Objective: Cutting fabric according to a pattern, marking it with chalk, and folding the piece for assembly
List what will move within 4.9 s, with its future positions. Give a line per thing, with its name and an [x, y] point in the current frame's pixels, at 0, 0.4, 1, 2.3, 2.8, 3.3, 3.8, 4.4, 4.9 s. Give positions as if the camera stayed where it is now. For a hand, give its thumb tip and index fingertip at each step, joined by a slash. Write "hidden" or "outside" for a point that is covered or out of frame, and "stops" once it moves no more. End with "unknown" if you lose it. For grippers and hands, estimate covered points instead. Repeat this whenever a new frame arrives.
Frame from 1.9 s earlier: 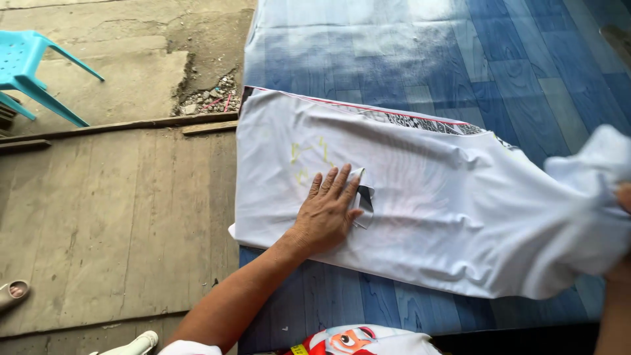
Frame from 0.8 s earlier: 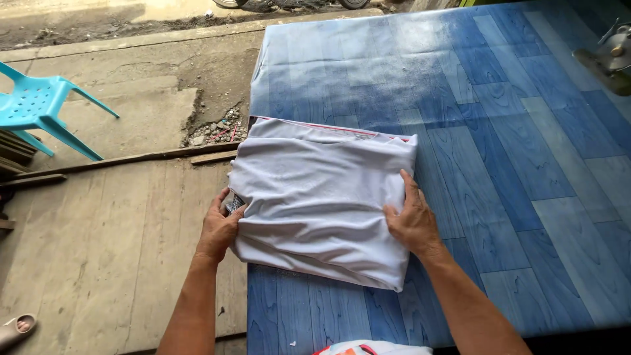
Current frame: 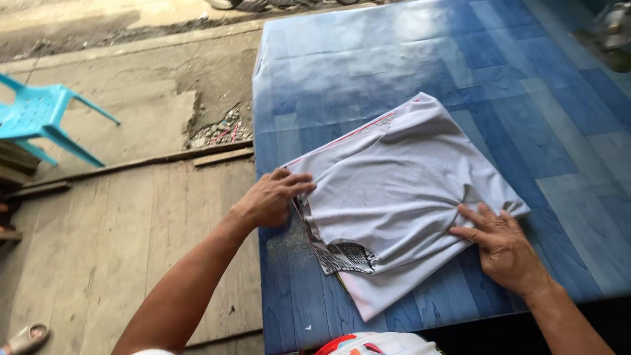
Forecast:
white fabric piece with printed edge: [394, 202] [410, 190] [428, 194] [404, 207] [393, 257] outside outside outside outside
left hand: [286, 203]/[316, 186] [306, 196]/[320, 194] [380, 184]/[398, 143] [414, 209]/[392, 187] [405, 244]/[370, 245] outside outside outside outside
right hand: [471, 247]/[448, 230] [374, 279]/[366, 274] [481, 211]/[516, 183] [448, 180]/[441, 181] [430, 284]/[476, 257] outside outside outside outside

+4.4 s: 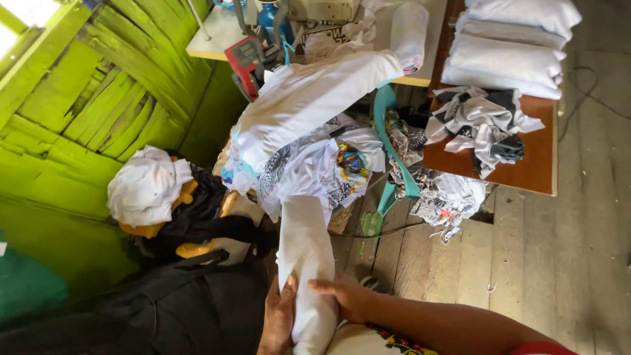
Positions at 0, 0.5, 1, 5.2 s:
white fabric piece with printed edge: [307, 266] [331, 231] [376, 172] [421, 42]
left hand: [292, 276]/[299, 267] [318, 220]/[329, 220] [368, 155]/[368, 161] unknown
right hand: [308, 285]/[302, 278] [384, 209]/[374, 202] [466, 136]/[448, 138] [437, 207]/[432, 201]

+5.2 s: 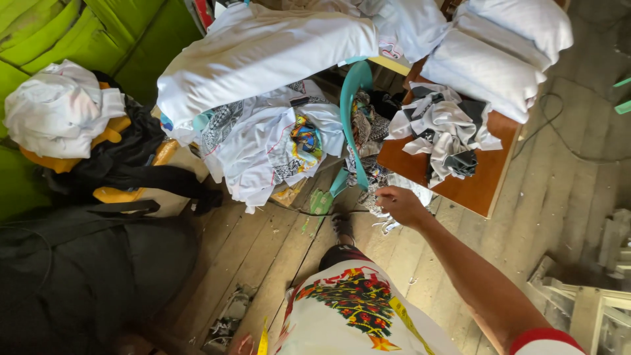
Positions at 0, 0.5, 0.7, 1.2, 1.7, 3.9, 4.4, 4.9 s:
dark gray and white fabric strip: [460, 164] [460, 164] [459, 167] [548, 103] [552, 93] hidden hidden hidden
crumpled white cloth: [61, 108] [61, 108] [61, 108] [61, 108] [61, 108] [61, 108] [46, 108] outside
right hand: [379, 201]/[376, 193] [447, 172]/[457, 145] [463, 165]/[462, 161] [595, 65]/[587, 89] [593, 49]/[590, 58] [96, 110]/[109, 116] [52, 93]/[64, 88] outside

